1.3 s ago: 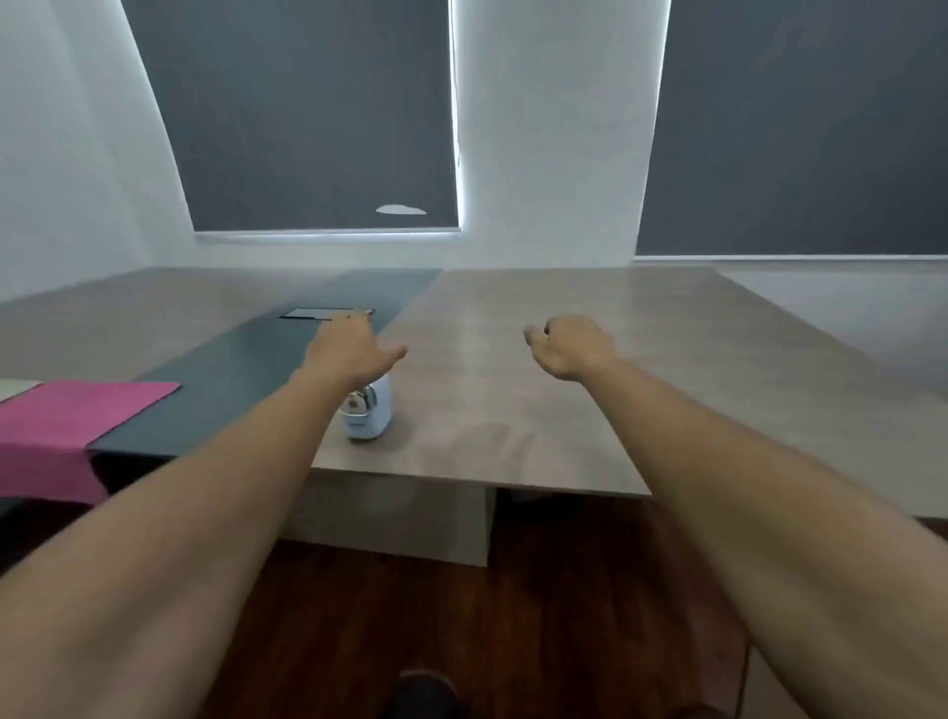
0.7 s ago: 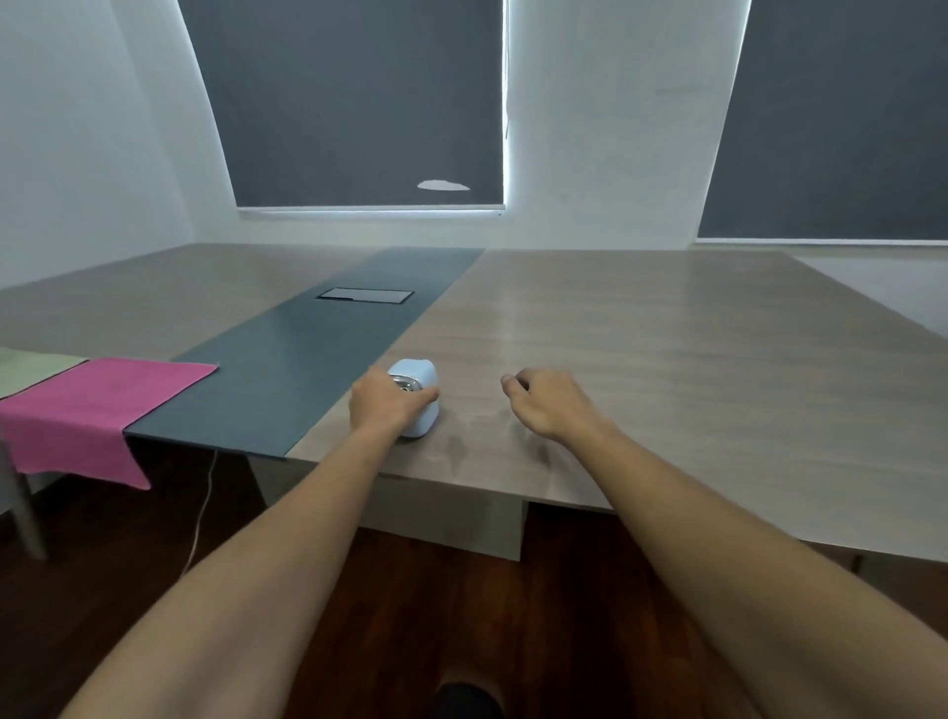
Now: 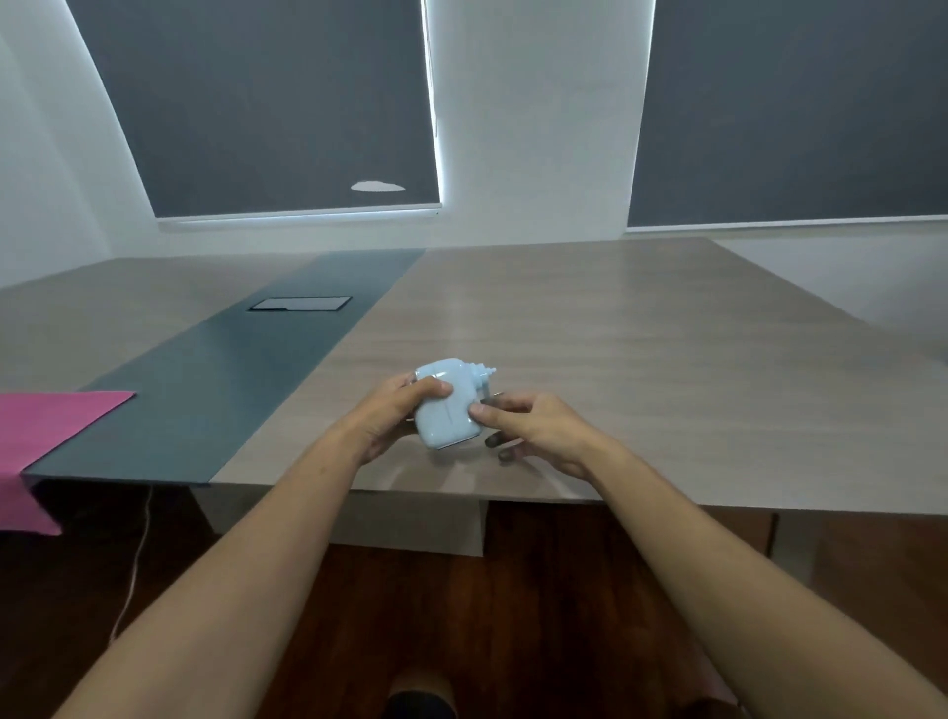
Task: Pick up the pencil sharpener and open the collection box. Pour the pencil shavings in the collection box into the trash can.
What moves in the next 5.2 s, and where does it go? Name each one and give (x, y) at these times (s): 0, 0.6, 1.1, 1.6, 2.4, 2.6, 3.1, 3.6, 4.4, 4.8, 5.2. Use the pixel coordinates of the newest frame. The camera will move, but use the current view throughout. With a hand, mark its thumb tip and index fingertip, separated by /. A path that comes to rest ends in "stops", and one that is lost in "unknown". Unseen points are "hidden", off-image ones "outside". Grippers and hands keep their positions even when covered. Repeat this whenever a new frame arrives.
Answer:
light blue pencil sharpener: (449, 402) (467, 403) (402, 393) (346, 408) (341, 419) (341, 419) hidden hidden hidden hidden hidden
small translucent blue shavings collection box: (477, 421) (503, 416) (513, 409) (508, 412) (683, 416) (848, 452) outside outside outside outside outside
left hand: (451, 389)/(458, 381) (467, 397)/(478, 383) (420, 386)/(399, 375) (371, 400)/(328, 392) (589, 340)/(533, 326) (746, 372)/(687, 360) outside outside outside outside outside
right hand: (471, 412)/(470, 416) (505, 417)/(503, 406) (529, 409)/(533, 399) (522, 412)/(530, 400) (708, 421)/(715, 408) (884, 469)/(888, 443) outside outside outside outside outside

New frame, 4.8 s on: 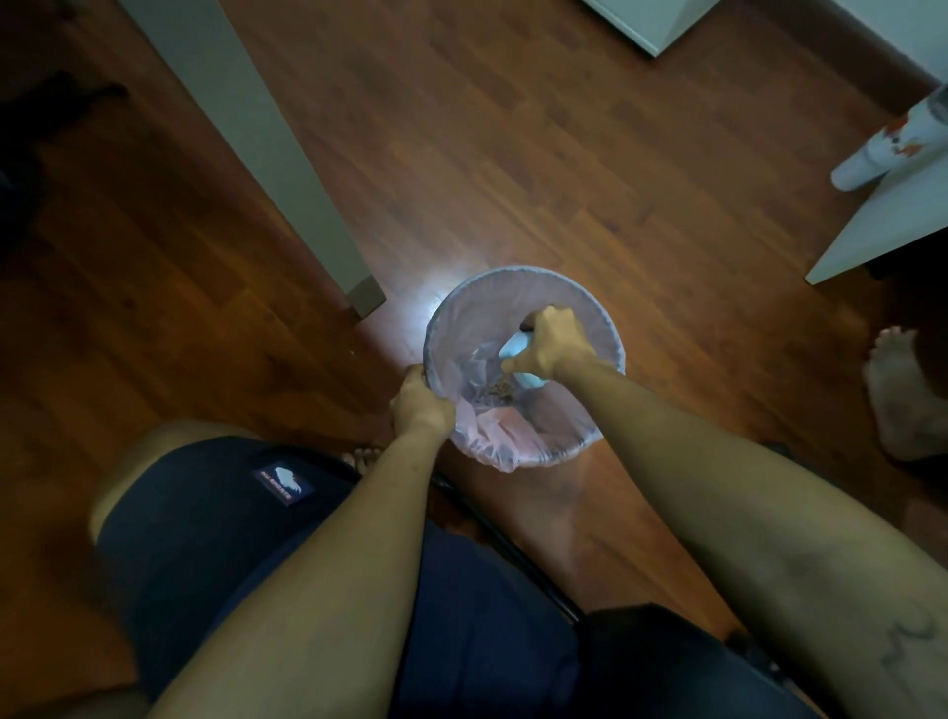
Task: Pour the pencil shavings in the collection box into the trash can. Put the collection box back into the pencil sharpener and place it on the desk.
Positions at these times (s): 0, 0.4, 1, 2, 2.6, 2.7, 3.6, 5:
small translucent blue shavings collection box: (520, 356) (527, 344) (183, 136) hidden hidden hidden hidden hidden
left hand: (442, 403)/(429, 376) (459, 344)/(416, 349) outside unknown
right hand: (497, 366)/(523, 337) (516, 343)/(532, 321) (229, 104)/(184, 74) unknown

